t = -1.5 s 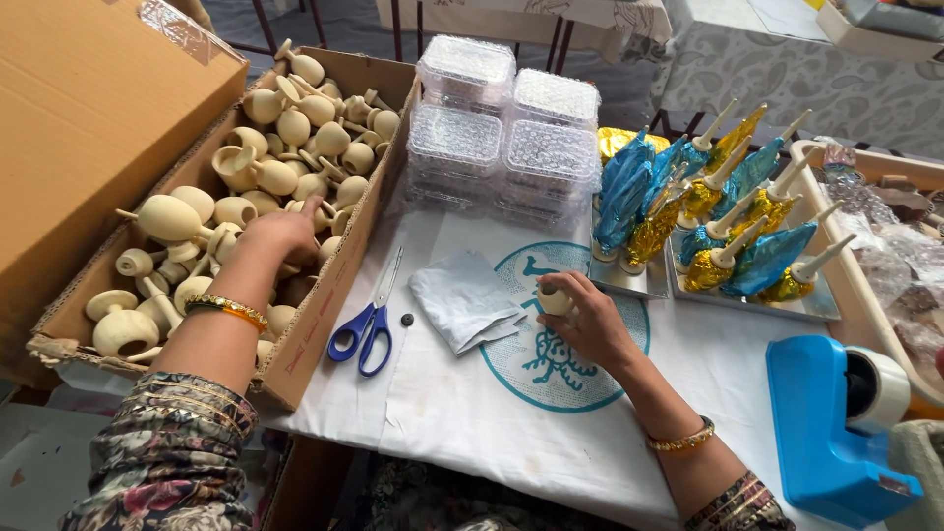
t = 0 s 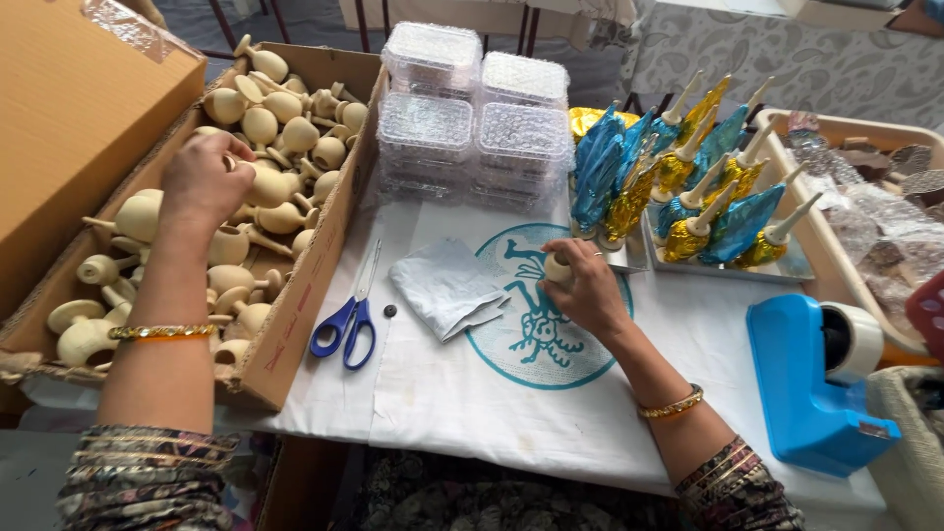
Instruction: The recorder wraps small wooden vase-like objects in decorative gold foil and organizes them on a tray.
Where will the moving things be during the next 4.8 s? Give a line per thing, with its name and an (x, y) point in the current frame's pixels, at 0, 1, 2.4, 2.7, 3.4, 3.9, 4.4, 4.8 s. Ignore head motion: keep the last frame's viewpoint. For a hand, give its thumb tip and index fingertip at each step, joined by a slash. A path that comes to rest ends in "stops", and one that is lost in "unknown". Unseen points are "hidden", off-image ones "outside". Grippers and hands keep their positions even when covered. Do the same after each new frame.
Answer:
small wooden vase body: (558, 268) (561, 271) (569, 268) (558, 265) (560, 272) (564, 266) (572, 256) (549, 290)
tapered wooden spout lid: hidden hidden (556, 280) (547, 293) (532, 314) (532, 333) stops
pale grey wiping cloth: (447, 288) (447, 288) (447, 288) (447, 288) (447, 288) (469, 298) (478, 222) (541, 272)
left hand: (251, 181)/(258, 171) (311, 223)/(298, 229) (544, 270)/(542, 263) (554, 278)/(552, 242) (541, 305)/(530, 286) (484, 326)/(477, 273) (487, 247)/(480, 241) (550, 270)/(544, 254)
right hand: (540, 286)/(545, 252) (537, 285)/(546, 257) (570, 266)/(608, 213) (548, 273)/(554, 235) (543, 290)/(542, 245) (551, 270)/(559, 233) (550, 270)/(579, 218) (534, 291)/(550, 244)

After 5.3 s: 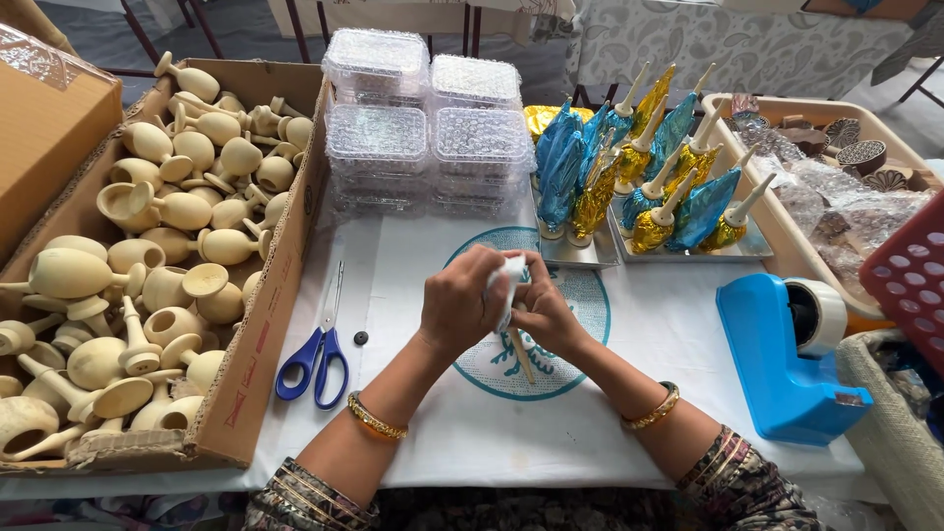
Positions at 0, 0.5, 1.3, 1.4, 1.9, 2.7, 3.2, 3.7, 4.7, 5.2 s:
small wooden vase body: (515, 295) (514, 295) (492, 281) (503, 277) (491, 283) (485, 282) (499, 294) (491, 279) (522, 258) (517, 272)
pale grey wiping cloth: (506, 283) (491, 292) (477, 279) (482, 276) (473, 275) (468, 287) (489, 268) (476, 292) (473, 258) (491, 276)
left hand: (496, 264)/(500, 262) (486, 259)/(489, 276) (466, 243)/(478, 264) (469, 243)/(476, 258) (466, 237)/(472, 254) (475, 245)/(490, 261) (500, 264)/(489, 262) (474, 244)/(488, 262) (448, 234)/(472, 233) (508, 277)/(497, 234)
right hand: (499, 310)/(509, 260) (499, 309)/(509, 260) (491, 306)/(495, 275) (502, 287)/(508, 264) (491, 309)/(504, 284) (493, 317)/(497, 294) (491, 320)/(497, 304) (495, 312)/(501, 302) (515, 283)/(523, 247) (523, 286)/(521, 257)

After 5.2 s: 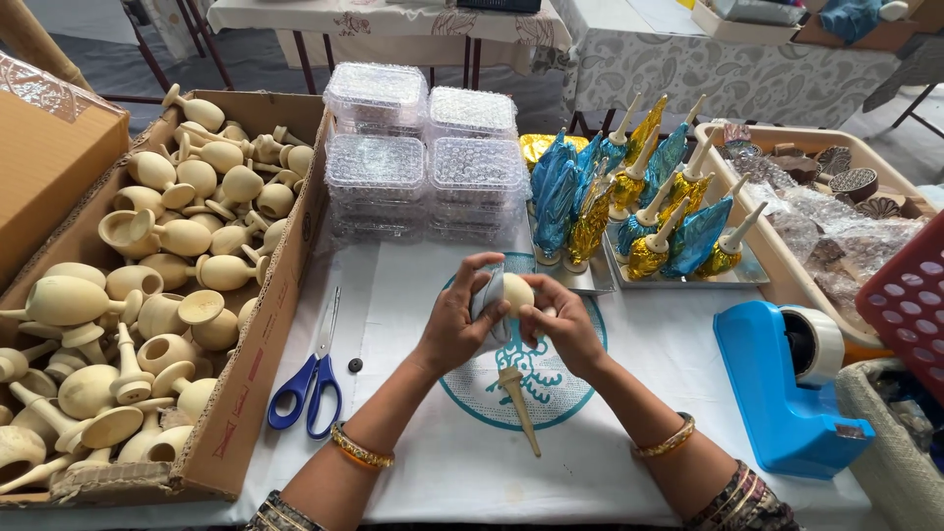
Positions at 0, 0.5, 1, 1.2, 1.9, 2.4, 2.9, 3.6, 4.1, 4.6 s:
small wooden vase body: (515, 295) (516, 308) (511, 303) (512, 307) (512, 316) (523, 297) (522, 294) (531, 292) stops
tapered wooden spout lid: (518, 403) (518, 403) (518, 403) (518, 403) (518, 403) (518, 403) (518, 403) (509, 335) (495, 328) (509, 304)
pale grey wiping cloth: (488, 299) (487, 330) (483, 327) (482, 331) (481, 321) (505, 325) (438, 258) (507, 309) (478, 354) (498, 301)
left hand: (506, 300)/(495, 256) (501, 300)/(507, 285) (497, 297)/(506, 285) (494, 290)/(501, 283) (500, 302)/(508, 289) (495, 280)/(519, 268) (421, 247)/(415, 233) (517, 315)/(513, 300) (496, 292)/(503, 306) (519, 315)/(524, 306)
right hand: (522, 308)/(520, 279) (524, 306)/(508, 295) (523, 304)/(504, 288) (503, 329)/(508, 282) (498, 333)/(500, 282) (507, 316)/(532, 271) (508, 311)/(532, 277) (499, 342)/(497, 325) (499, 331)/(509, 326) (521, 314)/(519, 301)

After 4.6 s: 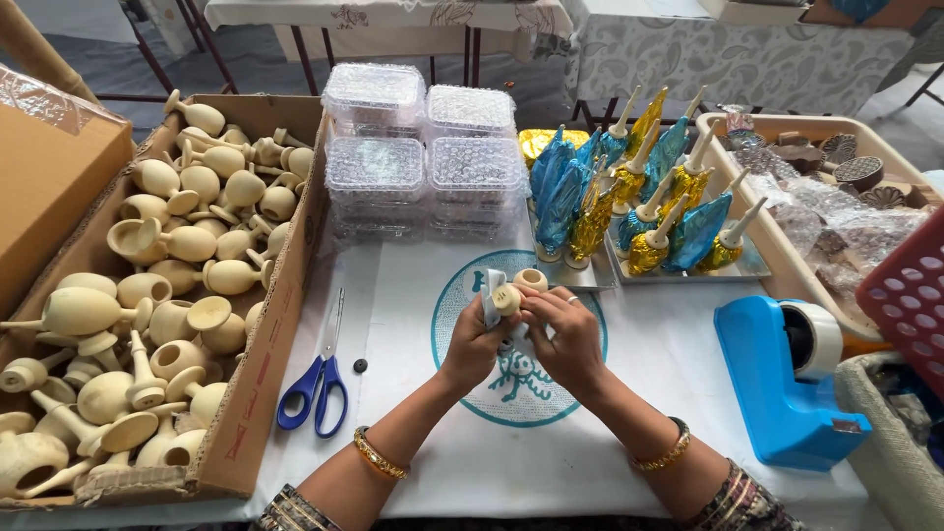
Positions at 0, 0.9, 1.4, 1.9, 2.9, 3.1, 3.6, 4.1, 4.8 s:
tapered wooden spout lid: (506, 301) (510, 338) (508, 343) (498, 344) (502, 317) (517, 320) (559, 269) (535, 272) (532, 270)
pale grey wiping cloth: (493, 299) (496, 306) (482, 332) (406, 283) stops
left hand: (518, 310)/(522, 302) (509, 317)/(512, 327) (513, 307)/(511, 325) (476, 280)/(475, 251) (517, 332)/(519, 313) (517, 328)/(519, 297) (531, 340)/(514, 268) (538, 351)/(524, 273) (537, 348)/(524, 271)
right hand: (519, 310)/(517, 296) (501, 357)/(505, 326) (496, 365)/(499, 335) (490, 373)/(498, 333) (509, 328)/(530, 310) (509, 325)/(530, 303) (537, 291)/(549, 268) (529, 295)/(534, 269) (526, 296)/(537, 271)

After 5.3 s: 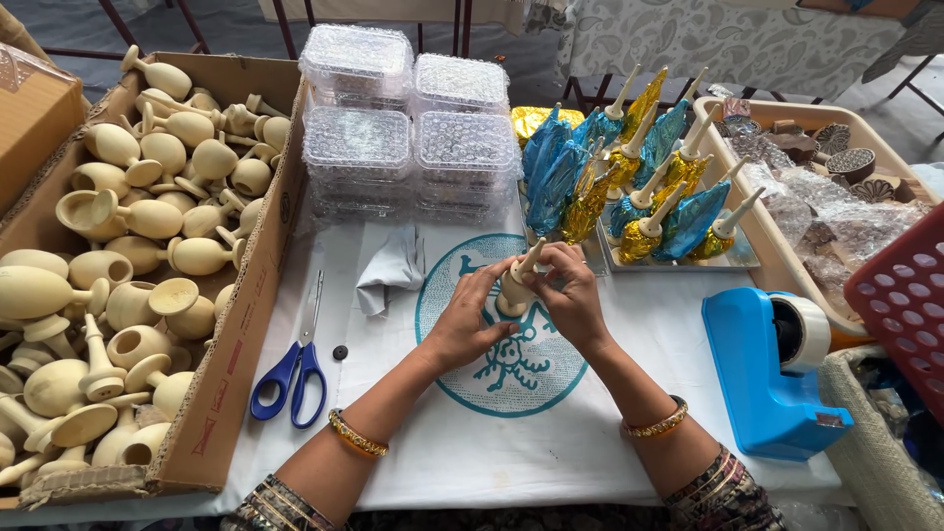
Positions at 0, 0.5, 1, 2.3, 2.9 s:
left hand: (524, 335)/(516, 260) (533, 306)/(522, 267) (530, 304)/(520, 263) (528, 305)/(519, 263) (505, 317)/(518, 265)
right hand: (521, 274)/(520, 265) (521, 271)/(518, 266) (516, 272)/(509, 264) (514, 276)/(505, 268) (541, 298)/(549, 267)

